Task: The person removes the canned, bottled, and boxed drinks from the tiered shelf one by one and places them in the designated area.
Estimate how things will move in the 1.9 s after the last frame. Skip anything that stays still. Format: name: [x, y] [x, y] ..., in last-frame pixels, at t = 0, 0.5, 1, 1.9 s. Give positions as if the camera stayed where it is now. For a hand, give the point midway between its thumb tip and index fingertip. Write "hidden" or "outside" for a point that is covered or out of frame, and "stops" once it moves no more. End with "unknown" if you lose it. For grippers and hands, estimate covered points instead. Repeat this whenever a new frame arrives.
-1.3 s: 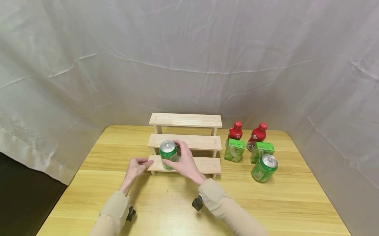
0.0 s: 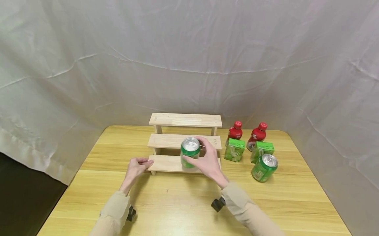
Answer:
green soda can: [190, 152] [228, 155] [237, 160] [237, 164]
right hand: [189, 148] [229, 149] [239, 155] [239, 159]

